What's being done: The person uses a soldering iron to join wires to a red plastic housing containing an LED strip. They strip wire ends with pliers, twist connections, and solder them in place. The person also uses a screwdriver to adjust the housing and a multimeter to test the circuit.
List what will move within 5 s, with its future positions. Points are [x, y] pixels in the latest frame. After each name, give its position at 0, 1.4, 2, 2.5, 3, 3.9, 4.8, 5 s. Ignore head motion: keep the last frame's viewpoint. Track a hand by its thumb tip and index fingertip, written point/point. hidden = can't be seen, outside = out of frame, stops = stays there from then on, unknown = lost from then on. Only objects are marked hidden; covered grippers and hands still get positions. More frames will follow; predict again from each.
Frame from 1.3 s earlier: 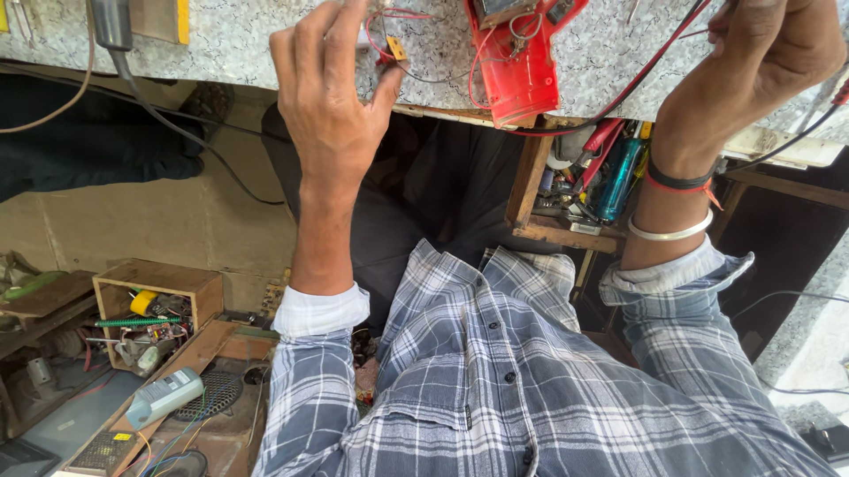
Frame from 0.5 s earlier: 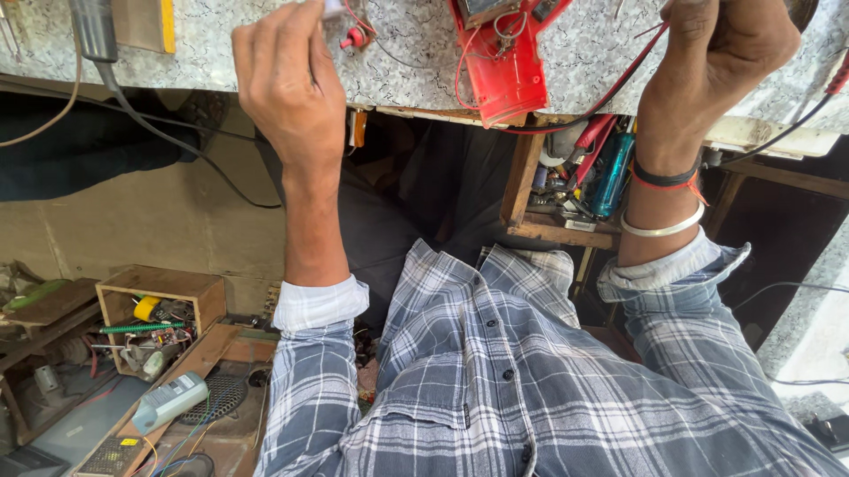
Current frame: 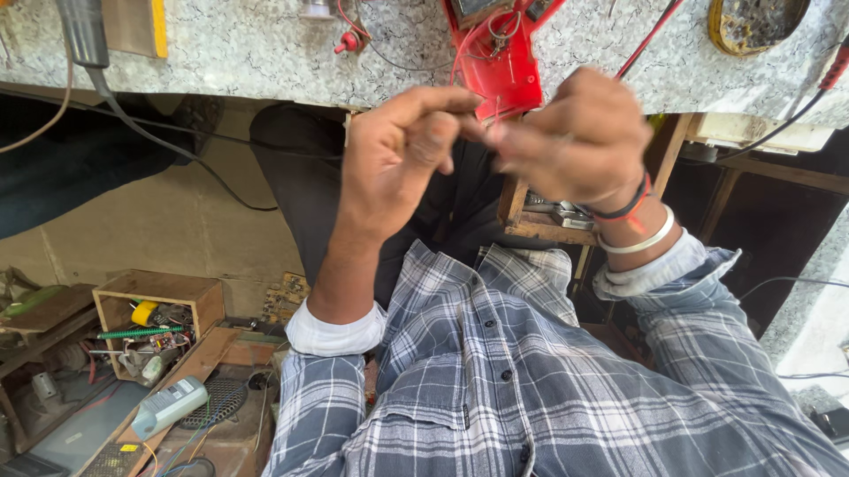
short thin red wire: [494, 117] [450, 105] [468, 136] [469, 137] [413, 125] [460, 113] [444, 62] [445, 56]
left hand: [452, 117]/[466, 97] [469, 123]/[476, 113] [461, 142]/[457, 135] [462, 145]/[454, 141] [498, 155]/[483, 128] [447, 117]/[439, 105] [431, 72]/[426, 65] [434, 64]/[428, 51]
right hand: [489, 167]/[499, 143] [482, 144]/[482, 134] [503, 114]/[522, 99] [485, 137]/[502, 115] [493, 144]/[499, 134] [498, 123]/[497, 112] [492, 75]/[502, 57] [500, 81]/[505, 65]

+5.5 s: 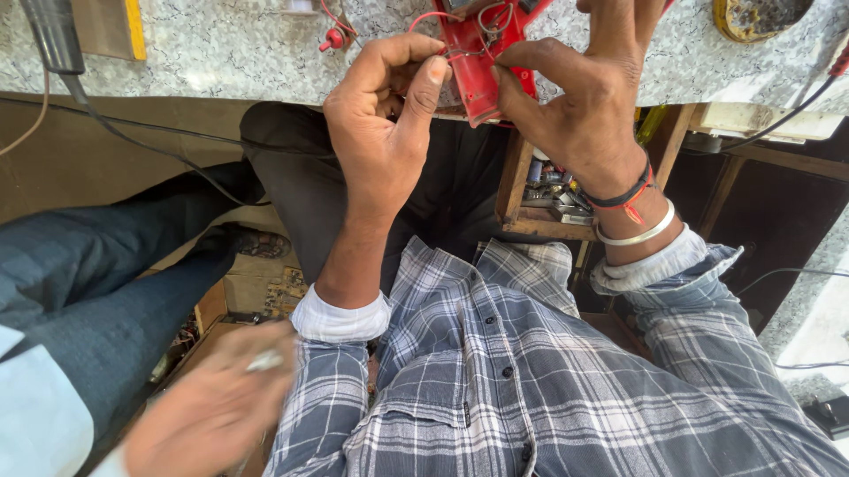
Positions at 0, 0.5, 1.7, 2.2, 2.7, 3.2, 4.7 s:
short thin red wire: [448, 56] [465, 53] [474, 52] [475, 59] [403, 39] [397, 41] [475, 57]
left hand: [441, 65]/[437, 53] [468, 59]/[456, 45] [476, 57]/[467, 46] [465, 63]/[455, 49] [493, 80]/[492, 43] [484, 79]/[483, 50] [495, 58]/[484, 45]
right hand: [513, 81]/[511, 61] [496, 78]/[503, 60] [500, 67]/[504, 48] [510, 61]/[510, 48] [518, 74]/[517, 54] [515, 76]/[513, 58] [518, 68]/[521, 42]

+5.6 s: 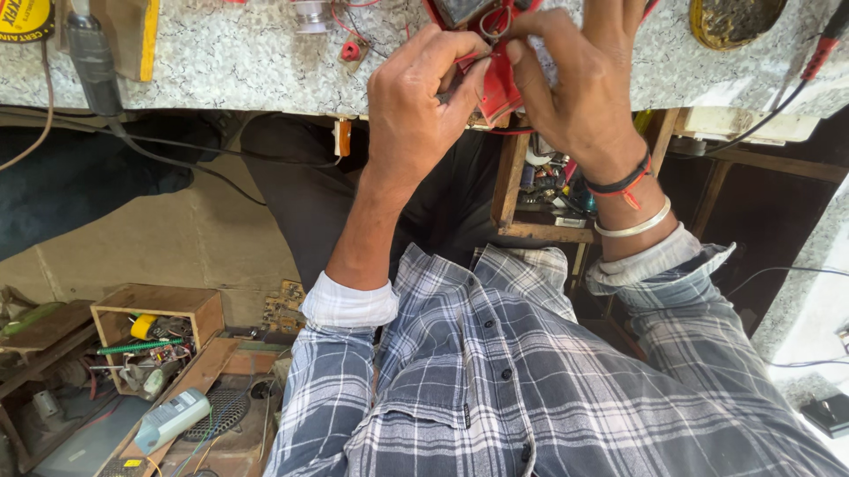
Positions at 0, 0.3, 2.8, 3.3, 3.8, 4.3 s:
red plastic lamp housing: [491, 50] [491, 50] [465, 38] [464, 30] [506, 3] [434, 4]
black rectangular battery: [460, 12] [460, 12] hidden [350, 3] [378, 6] [358, 21]
short thin red wire: [474, 58] [472, 54] [423, 58] [423, 58] [423, 58] hidden
right hand: [516, 45]/[520, 34] [505, 63]/[510, 46] [521, 25]/outside [516, 30]/outside [529, 29]/outside [430, 141]/[408, 83]

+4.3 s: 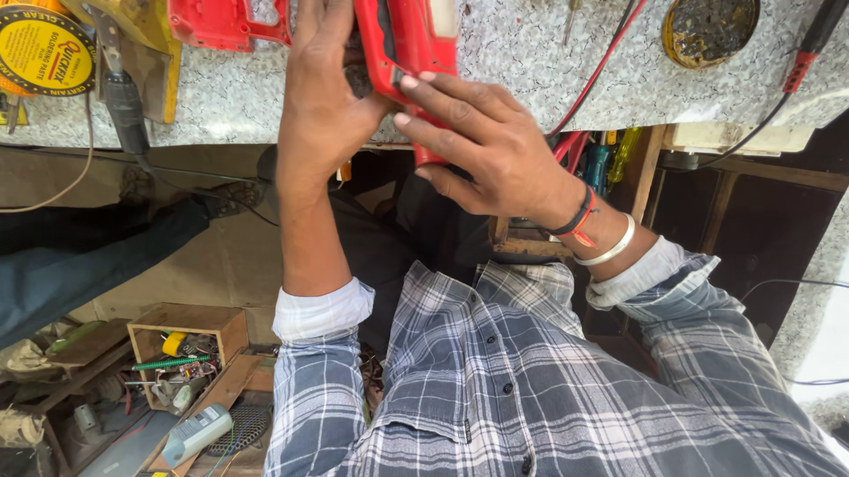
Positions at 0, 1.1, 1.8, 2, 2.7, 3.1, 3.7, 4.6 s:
red plastic lamp housing: [418, 53] [417, 71] [402, 66] [402, 61] [402, 61] [403, 57] [402, 48] [404, 48]
translucent yellowish screwdriver: [572, 16] hidden [552, 23] [540, 36] [530, 42] [527, 39] [534, 13] [541, 13]
clear plastic lens cover: [442, 16] [439, 24] [425, 14] [425, 12] [426, 12] [423, 7] outside outside
left hand: [408, 77]/outside [388, 39]/outside [374, 30]/outside [373, 28]/outside [374, 23]/outside [371, 21]/outside [369, 16]/outside [367, 13]/outside

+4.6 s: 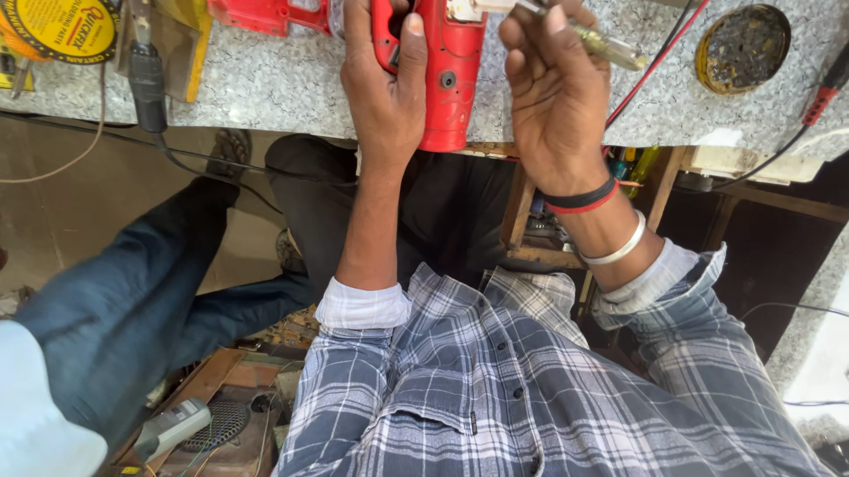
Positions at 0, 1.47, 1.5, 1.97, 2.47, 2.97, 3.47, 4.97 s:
red plastic lamp housing: [444, 58] [443, 45] [444, 46] [458, 52] [466, 64] stops
translucent yellowish screwdriver: [584, 36] [634, 38] [631, 42] [651, 48] [634, 50] [636, 5] hidden outside
clear plastic lens cover: [496, 4] outside outside outside [559, 17] stops
white LED strip board: [464, 11] outside outside outside [505, 12] [499, 13] stops
left hand: [413, 22]/outside [415, 24]/[401, 9] [415, 24]/[401, 8] [433, 38]/outside [440, 35]/outside [438, 34]/outside [428, 33]/outside [424, 36]/outside
right hand: [566, 25]/[558, 0] outside [572, 3]/[631, 3] [638, 23]/outside [573, 17]/[585, 6] outside outside outside

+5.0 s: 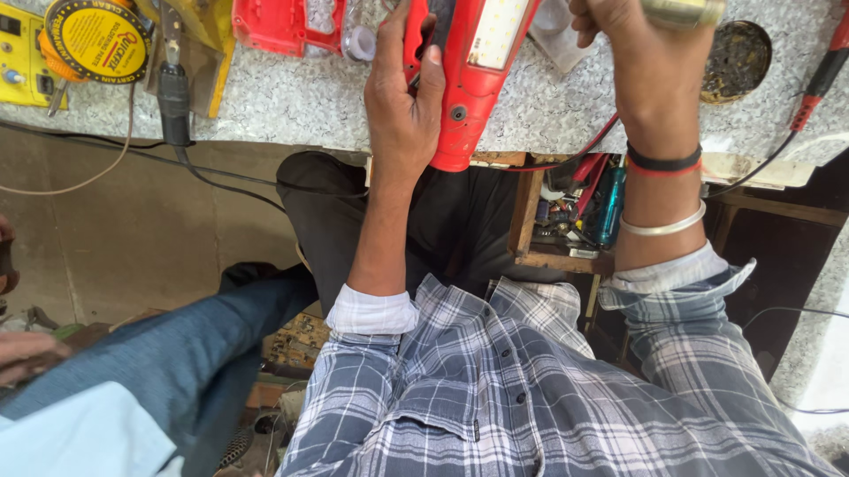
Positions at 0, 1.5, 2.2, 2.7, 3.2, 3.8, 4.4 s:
red plastic lamp housing: [467, 77] [470, 70] [554, 22] [481, 42] [480, 43] [497, 48] [485, 16]
translucent yellowish screwdriver: [670, 8] [670, 13] [620, 33] [641, 21] [612, 57] [656, 36] [646, 90]
white LED strip board: [499, 30] [498, 32] [525, 32] [549, 33] [565, 34] [569, 72] [556, 109]
left hand: [433, 50]/outside [431, 56]/[413, 5] [547, 64]/[514, 49] [465, 14]/[451, 0] [464, 22]/[442, 4] [467, 26]/outside [528, 128]/[525, 70]
right hand: outside/[588, 3] outside outside [563, 58]/outside [546, 70]/[592, 8] [592, 44]/outside [588, 103]/[611, 56]

